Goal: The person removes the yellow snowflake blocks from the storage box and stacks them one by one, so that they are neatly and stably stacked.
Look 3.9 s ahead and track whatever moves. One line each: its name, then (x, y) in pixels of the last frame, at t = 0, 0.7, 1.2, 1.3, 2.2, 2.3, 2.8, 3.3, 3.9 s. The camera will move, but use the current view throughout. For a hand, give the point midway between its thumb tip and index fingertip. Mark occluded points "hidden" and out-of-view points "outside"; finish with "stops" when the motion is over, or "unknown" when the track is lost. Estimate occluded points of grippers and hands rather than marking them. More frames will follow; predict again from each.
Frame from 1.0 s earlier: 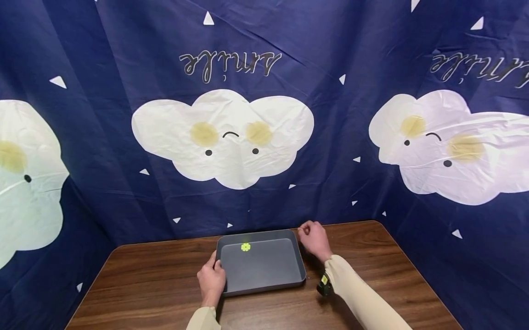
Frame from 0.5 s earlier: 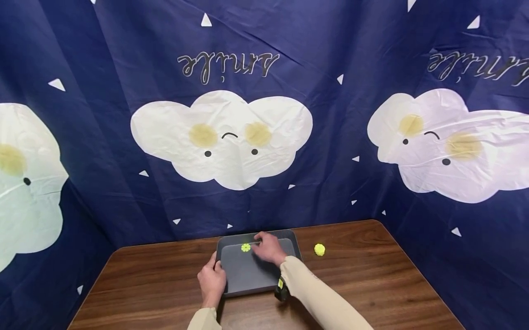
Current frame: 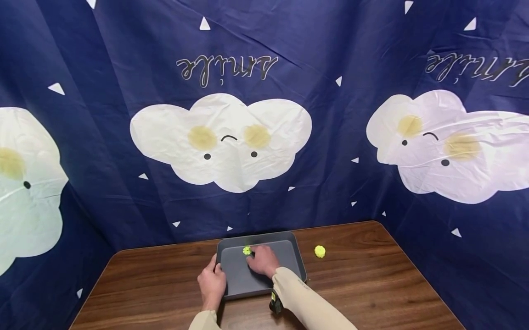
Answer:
yellow snowflake block: (246, 250) (253, 252) (251, 252) (250, 254) (258, 253) (263, 249) (297, 228) (319, 243) (319, 248)
right hand: (241, 255) (248, 254) (248, 256) (249, 256) (255, 253) (258, 250) (295, 229) (318, 242) (318, 247)

